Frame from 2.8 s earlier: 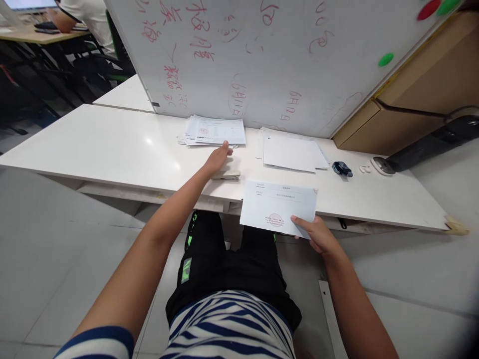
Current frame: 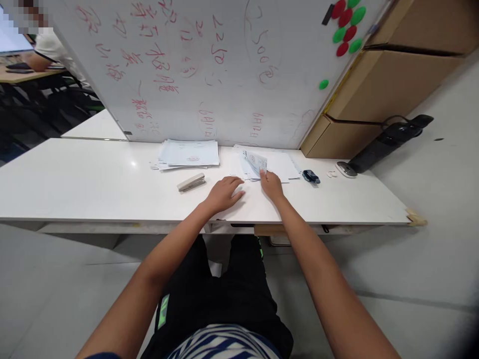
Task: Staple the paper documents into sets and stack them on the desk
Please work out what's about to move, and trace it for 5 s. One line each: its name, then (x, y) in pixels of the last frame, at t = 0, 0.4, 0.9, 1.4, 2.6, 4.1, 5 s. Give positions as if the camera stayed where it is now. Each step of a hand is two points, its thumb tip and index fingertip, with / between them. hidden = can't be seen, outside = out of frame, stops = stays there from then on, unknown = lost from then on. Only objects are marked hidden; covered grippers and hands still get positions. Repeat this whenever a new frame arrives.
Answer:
blank white document set: (271, 164) (269, 163) (268, 163) (268, 166) (272, 164) (217, 225) (223, 198)
left hand: (243, 192)/(245, 184) (256, 177)/(261, 170) (256, 179)/(258, 176) (251, 171)/(251, 166) (255, 171)/(258, 172) (199, 216)/(198, 206) (208, 194)/(207, 187)
right hand: (263, 171)/(259, 178) (265, 171)/(263, 177) (263, 172)/(260, 172) (262, 178)/(258, 166) (268, 174)/(264, 164) (258, 222)/(261, 208) (239, 197)/(241, 193)

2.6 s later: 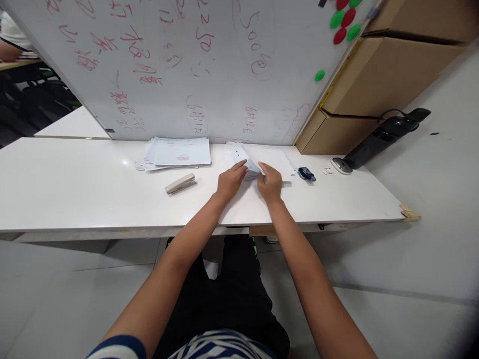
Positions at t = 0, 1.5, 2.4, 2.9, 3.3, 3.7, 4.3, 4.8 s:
beige stapler: (180, 183) (180, 183) (180, 183) (180, 183) (180, 183) (195, 190) (208, 200) (210, 195)
blank white document set: (263, 164) (194, 247) (208, 208) (212, 210) (227, 203) (247, 235) (227, 240) (220, 240)
left hand: (246, 171)/(250, 171) (183, 226)/(182, 213) (194, 198)/(194, 190) (204, 205)/(204, 207) (202, 202)/(203, 193) (195, 195)/(193, 194) (213, 188)/(211, 181) (213, 186)/(211, 180)
right hand: (260, 173)/(256, 163) (249, 229)/(252, 213) (229, 201)/(231, 195) (235, 206)/(235, 199) (251, 206)/(253, 201) (263, 238)/(266, 233) (244, 238)/(246, 236) (240, 237)/(242, 235)

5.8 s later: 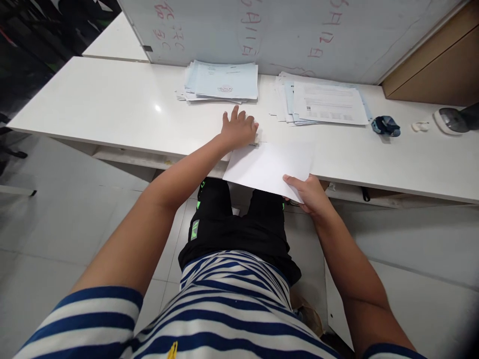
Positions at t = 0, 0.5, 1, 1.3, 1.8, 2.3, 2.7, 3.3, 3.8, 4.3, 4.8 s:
beige stapler: (251, 141) (250, 138) (249, 138) (250, 139) (250, 139) (251, 139) (250, 140) (251, 133) (239, 137) stops
blank white document set: (269, 169) (275, 171) (304, 176) (299, 175) (294, 175) (297, 173) (304, 171) (306, 164) (298, 158) (272, 156) (261, 148)
left hand: (257, 124)/(255, 120) (256, 120)/(253, 117) (255, 120)/(254, 117) (255, 120)/(254, 118) (256, 119)/(255, 118) (257, 121)/(255, 119) (256, 120)/(255, 119) (254, 110)/(253, 113) (245, 136)/(255, 127) (228, 150)/(222, 159) (209, 144)/(233, 152)
right hand: (282, 176)/(284, 173) (287, 179)/(290, 180) (316, 188)/(319, 181) (310, 185)/(313, 180) (306, 185)/(310, 180) (308, 184)/(314, 178) (317, 182)/(320, 178) (319, 178)/(323, 172) (317, 182)/(326, 171) (299, 175)/(307, 171) (294, 164)/(300, 159)

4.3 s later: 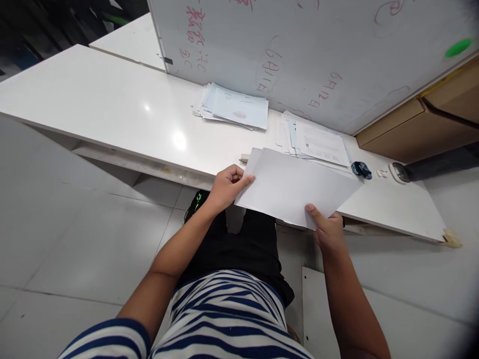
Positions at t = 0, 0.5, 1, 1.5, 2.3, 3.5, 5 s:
blank white document set: (296, 188) (289, 181) (239, 102) stops
white printed document set with QR code: (320, 144) (320, 144) (320, 144) (320, 144) (324, 141) (321, 145) (307, 184)
left hand: (254, 177)/(245, 183) (245, 171)/(257, 178) (217, 134)/(213, 142) (217, 133)/(212, 142) (219, 132)/(210, 142) (218, 132)/(210, 143) (307, 151)/(292, 162)
right hand: (308, 205)/(311, 200) (305, 195)/(306, 190) (252, 111)/(260, 102) (284, 129)/(290, 117) (313, 148)/(309, 146) (310, 142)/(304, 142) (361, 192)/(349, 181)

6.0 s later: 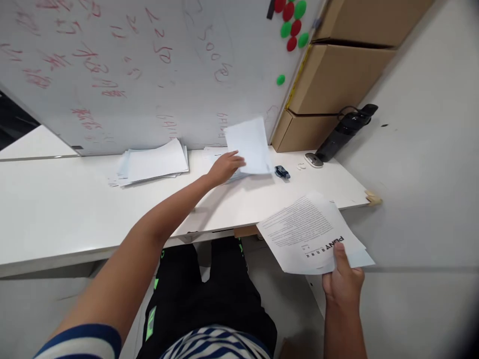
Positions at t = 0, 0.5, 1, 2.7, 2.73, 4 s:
white printed document set with QR code: (308, 235) (282, 229) (206, 215) (234, 273) (234, 273) (221, 208)
loose light blue sheet: (249, 147) (236, 169) stops
left hand: (237, 166)/(246, 166) (206, 158)/(201, 144) (180, 216)/(182, 208) (217, 260)/(232, 262) (217, 261)/(232, 263) (207, 228)/(211, 216)
right hand: (336, 241)/(338, 237) (305, 226)/(306, 219) (229, 198)/(233, 189) (254, 249)/(242, 250) (252, 253)/(241, 253) (223, 227)/(224, 214)

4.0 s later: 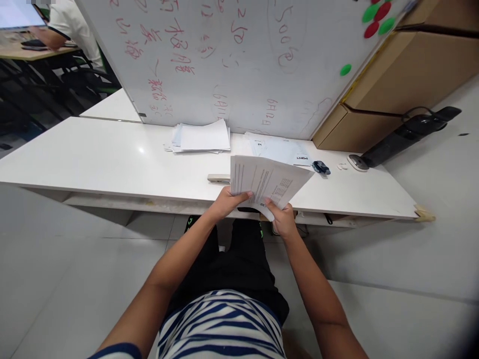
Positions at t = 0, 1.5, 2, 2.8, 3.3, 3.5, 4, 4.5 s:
beige stapler: (219, 178) (228, 181) stops
white printed document set with QR code: (266, 182) (263, 207) (262, 202) (249, 199) (247, 200) (246, 199) (247, 200) (265, 201)
left hand: (253, 194)/(254, 188) (232, 162)/(227, 156) (231, 162)/(226, 158) (231, 163)/(228, 159) (232, 164)/(229, 161) (232, 165)/(229, 162) (234, 167)/(231, 162) (231, 162)/(229, 159)
right hand: (265, 198)/(263, 190) (279, 217)/(275, 214) (279, 212)/(277, 208) (267, 208)/(264, 205) (264, 208)/(260, 203) (263, 208)/(260, 203) (263, 207)/(261, 204) (280, 212)/(279, 208)

